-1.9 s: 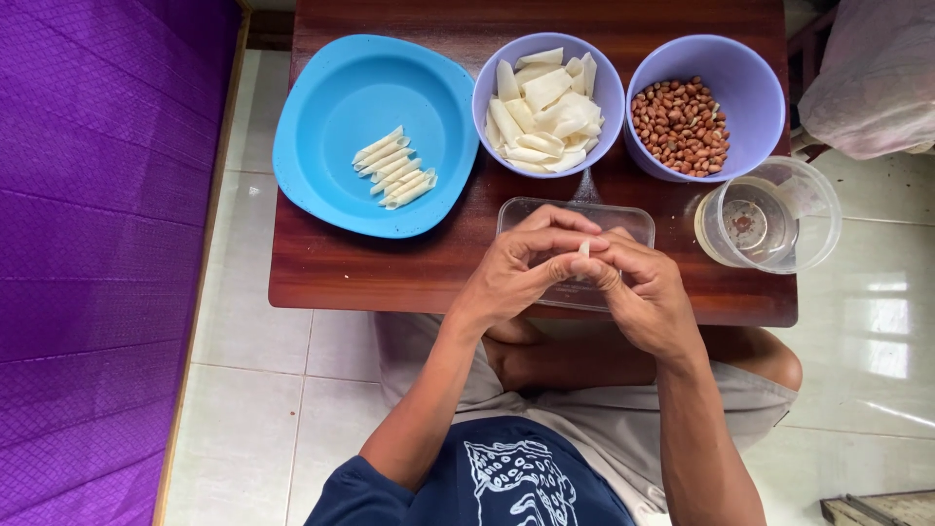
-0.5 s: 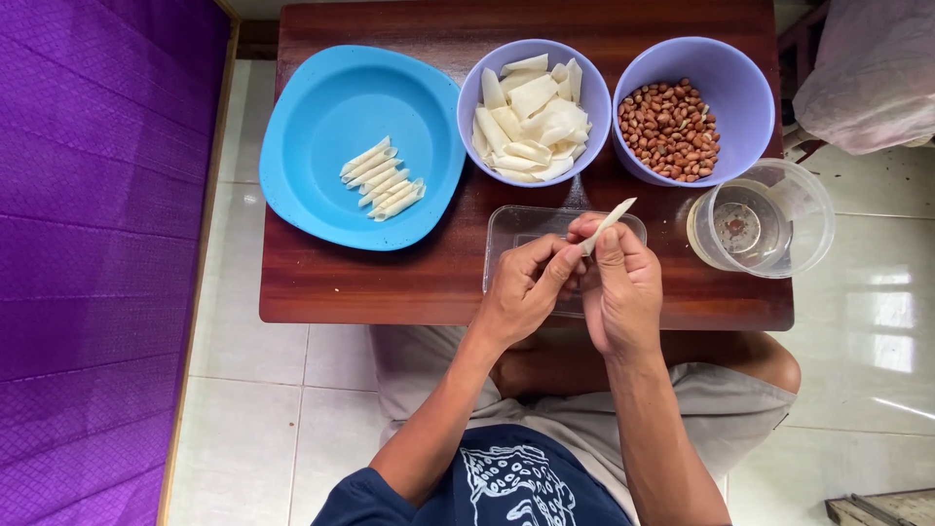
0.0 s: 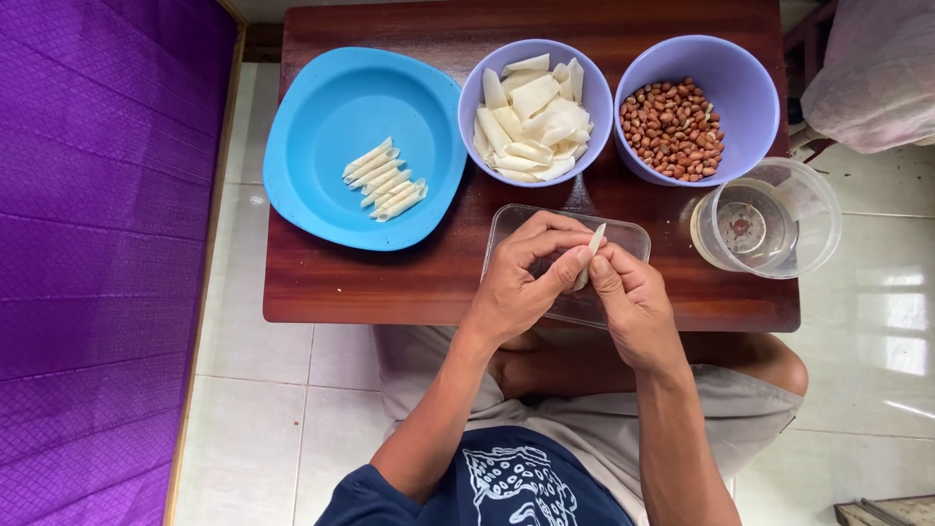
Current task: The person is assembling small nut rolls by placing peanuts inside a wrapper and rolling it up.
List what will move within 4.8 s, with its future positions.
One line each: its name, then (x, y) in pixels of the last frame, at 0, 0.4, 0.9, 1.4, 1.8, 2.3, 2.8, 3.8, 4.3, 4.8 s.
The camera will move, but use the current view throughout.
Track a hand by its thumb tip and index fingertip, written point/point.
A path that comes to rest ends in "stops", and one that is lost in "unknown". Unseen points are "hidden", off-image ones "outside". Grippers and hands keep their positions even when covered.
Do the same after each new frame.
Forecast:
small white rolled wrapper: (592, 251) (591, 254) (578, 254) (626, 238) (619, 252) (569, 292) (606, 237) (355, 128) (359, 140) (358, 149)
left hand: (587, 256)/(600, 245) (598, 262)/(609, 266) (557, 259)/(568, 258) (604, 255)/(606, 260) (570, 246)/(569, 229) (581, 268)/(600, 276) (583, 246)/(594, 269) (285, 165)/(298, 154) (314, 148)/(310, 127) (328, 158)/(316, 122)
right hand: (596, 255)/(574, 278) (578, 275)/(562, 274) (569, 261)/(562, 262) (625, 245)/(587, 241) (625, 254)/(590, 269) (576, 286)/(546, 301) (598, 250)/(562, 242) (358, 143)/(356, 136) (364, 128)/(359, 130) (369, 140)/(358, 138)

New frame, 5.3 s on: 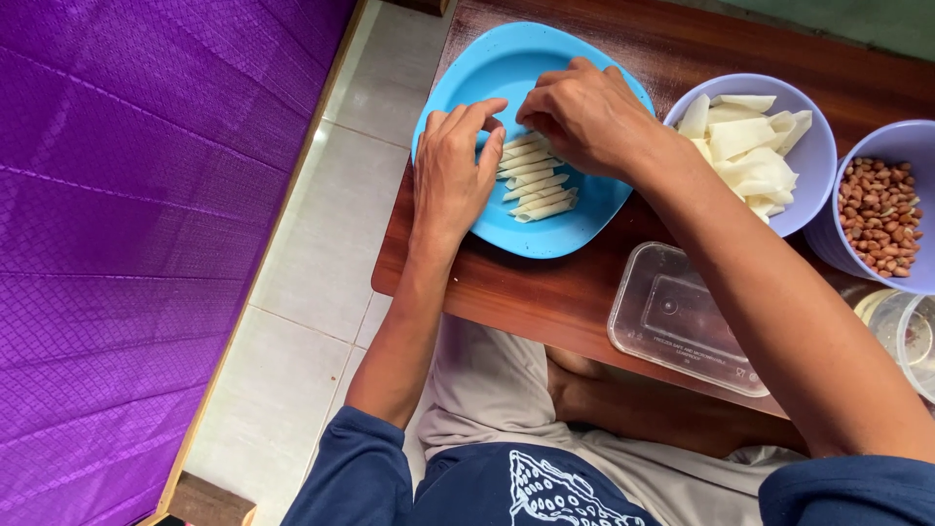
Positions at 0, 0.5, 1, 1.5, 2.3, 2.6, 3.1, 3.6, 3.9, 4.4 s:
left hand: (498, 136)/(502, 102) (658, 313)/(680, 289) (676, 323)/(666, 271) (677, 369)/(684, 314) (672, 357)/(670, 322) (672, 348)/(669, 316) (670, 334)/(664, 304) (669, 329)/(674, 301) (676, 332)/(689, 301) (662, 318)/(679, 280)
right hand: (543, 121)/(531, 122) (719, 308)/(712, 286) (706, 328)/(718, 304) (653, 358)/(666, 339) (632, 375)/(639, 363) (640, 378)/(638, 374) (651, 374)/(646, 369) (699, 347)/(705, 324) (710, 344)/(718, 324) (702, 338)/(721, 298)

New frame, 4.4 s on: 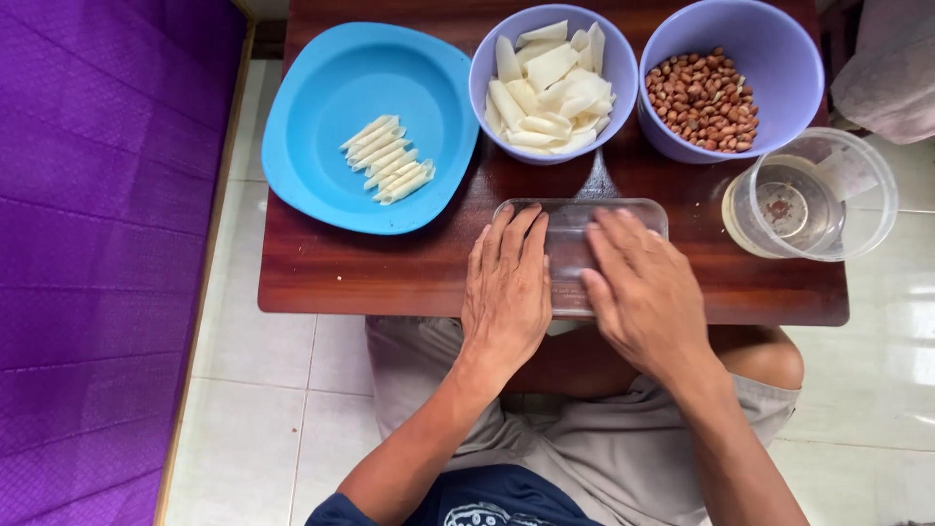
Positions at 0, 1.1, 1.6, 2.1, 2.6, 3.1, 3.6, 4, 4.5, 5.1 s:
left hand: (540, 259)/(545, 217) (531, 253)/(544, 203) (597, 256)/(590, 198) (532, 253)/(521, 196) (531, 256)/(516, 193) (529, 257)/(517, 194) (614, 283)/(620, 214) (549, 278)/(525, 212) (543, 274)/(530, 207) (542, 274)/(529, 207)
right hand: (583, 268)/(588, 222) (577, 252)/(596, 198) (614, 263)/(624, 209) (544, 264)/(546, 207) (596, 286)/(645, 222) (607, 250)/(641, 185) (610, 305)/(635, 244) (616, 309)/(643, 246) (609, 293)/(639, 231) (582, 290)/(609, 230)

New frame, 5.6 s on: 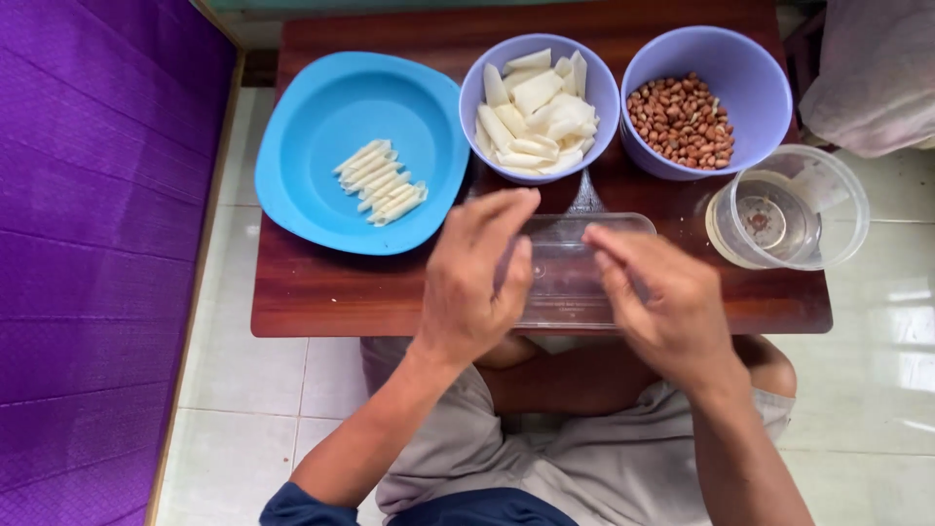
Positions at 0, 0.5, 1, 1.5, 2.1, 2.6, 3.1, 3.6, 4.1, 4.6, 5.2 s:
purple bowl of peanuts: (706, 102) (689, 76) (625, 265) (588, 272) (582, 263) (580, 258) (573, 262) (590, 266) (583, 260) stops
left hand: (529, 244)/(538, 196) (558, 171)/(580, 139) (609, 280)/(632, 248) (583, 274)/(592, 246) (575, 213)/(598, 191) (535, 197)/(556, 166) (502, 233)/(528, 218) (508, 242)/(534, 229) (501, 232)/(527, 224) stops
right hand: (597, 260)/(585, 232) (677, 155)/(691, 173) (673, 358)/(645, 324) (663, 355)/(647, 306) (648, 282)/(624, 235) (538, 278)/(531, 238) (591, 271)/(564, 232) (575, 285)/(553, 259) (578, 313)/(546, 242) (624, 247)/(595, 216) (556, 319)/(526, 257)

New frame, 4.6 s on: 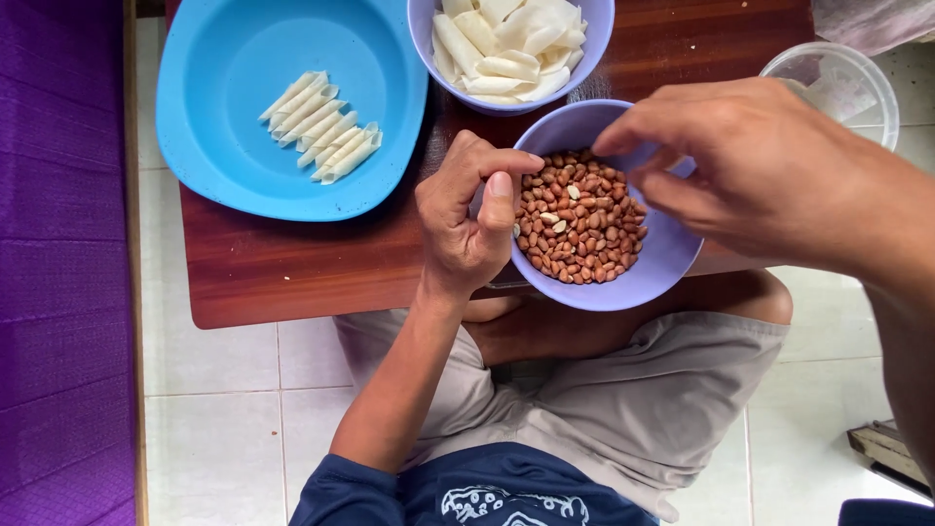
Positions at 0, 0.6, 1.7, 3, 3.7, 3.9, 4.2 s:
left hand: (507, 177)/(538, 167) (503, 178)/(533, 167) (504, 179)/(536, 168) (612, 245)/(622, 187) (654, 207)/(641, 189) (594, 228)/(640, 168) (576, 218)/(603, 171)
right hand: (656, 185)/(620, 149) (572, 275)/(534, 203) (608, 283)/(551, 202) (696, 224)/(708, 152) stops

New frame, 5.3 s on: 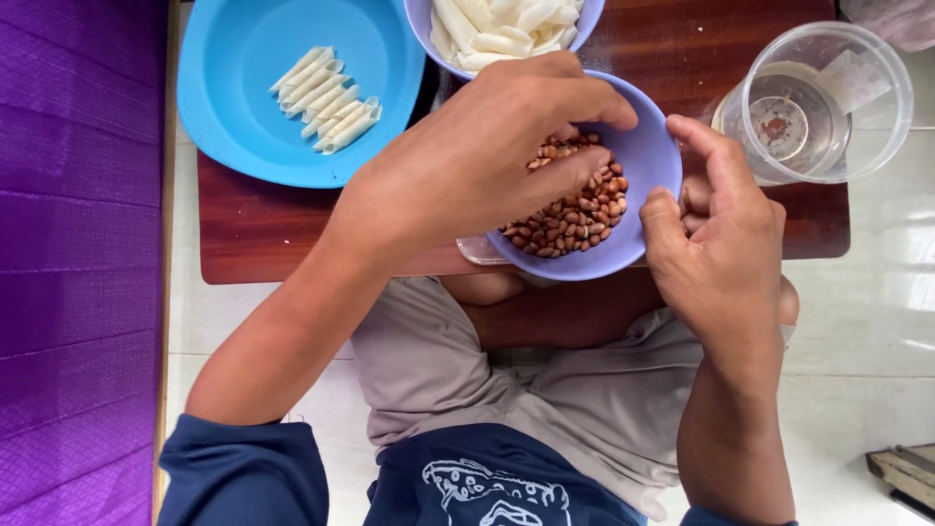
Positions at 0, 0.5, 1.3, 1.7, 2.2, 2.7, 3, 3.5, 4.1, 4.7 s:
purple bowl of peanuts: (577, 175) (554, 167) (537, 173) stops
left hand: (594, 161)/(619, 118) (469, 179)/(489, 160) (462, 188)/(477, 178) (461, 192)/(476, 182) (463, 194)/(477, 181) (462, 197)/(476, 183) (461, 196)/(475, 183) stops
right hand: (661, 200)/(674, 122) (543, 231)/(504, 179) (552, 254)/(502, 163) (539, 193)/(517, 161) (553, 237)/(510, 182) (581, 164)/(556, 138) (561, 177)/(553, 154) (543, 175)/(529, 148) (580, 184)/(540, 142) (542, 197)/(533, 181)

